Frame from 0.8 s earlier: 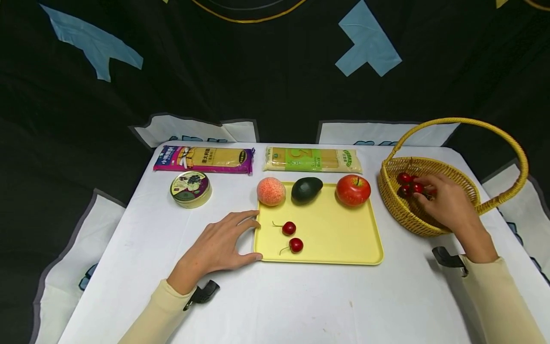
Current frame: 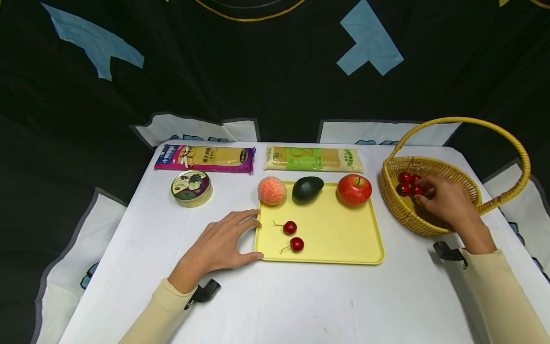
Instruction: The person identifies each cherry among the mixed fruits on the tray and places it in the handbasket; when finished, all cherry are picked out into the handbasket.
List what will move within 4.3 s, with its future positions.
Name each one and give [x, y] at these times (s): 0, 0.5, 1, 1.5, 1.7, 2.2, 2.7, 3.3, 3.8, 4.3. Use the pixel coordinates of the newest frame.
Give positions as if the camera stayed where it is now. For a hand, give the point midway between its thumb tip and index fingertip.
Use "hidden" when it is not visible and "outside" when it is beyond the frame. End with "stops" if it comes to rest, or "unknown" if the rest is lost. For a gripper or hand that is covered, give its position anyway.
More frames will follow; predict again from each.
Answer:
red cherry with stem: [297, 245] [297, 245] [297, 245] [297, 245] [297, 245] [297, 245] [297, 245] [297, 243] [302, 233] [340, 200]
right hand: [408, 192] [408, 189] [390, 175] [351, 177] [333, 183] [307, 203] [289, 231] [286, 247] [292, 237] [330, 203]

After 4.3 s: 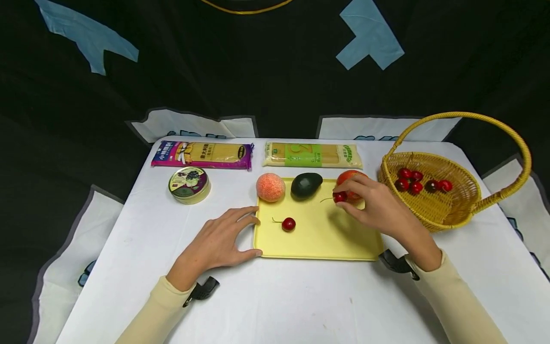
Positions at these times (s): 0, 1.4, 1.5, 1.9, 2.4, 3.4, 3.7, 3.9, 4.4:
red cherry with stem: [339, 197] [414, 186] [415, 187] [416, 189] stops
right hand: [329, 200] [402, 186] [403, 187] [404, 189] [404, 191] [386, 172] [360, 173] [345, 177] [318, 188]

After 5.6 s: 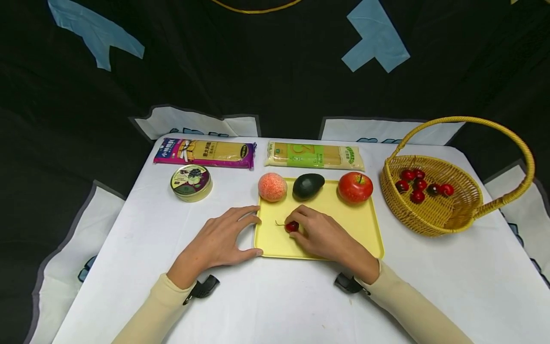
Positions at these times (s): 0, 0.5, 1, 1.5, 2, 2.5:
red cherry with stem: [291, 226] [304, 212] [340, 182] [389, 167] [408, 172] [410, 180]
right hand: [281, 230] [293, 215] [330, 184] [378, 169] [396, 172] [402, 180]

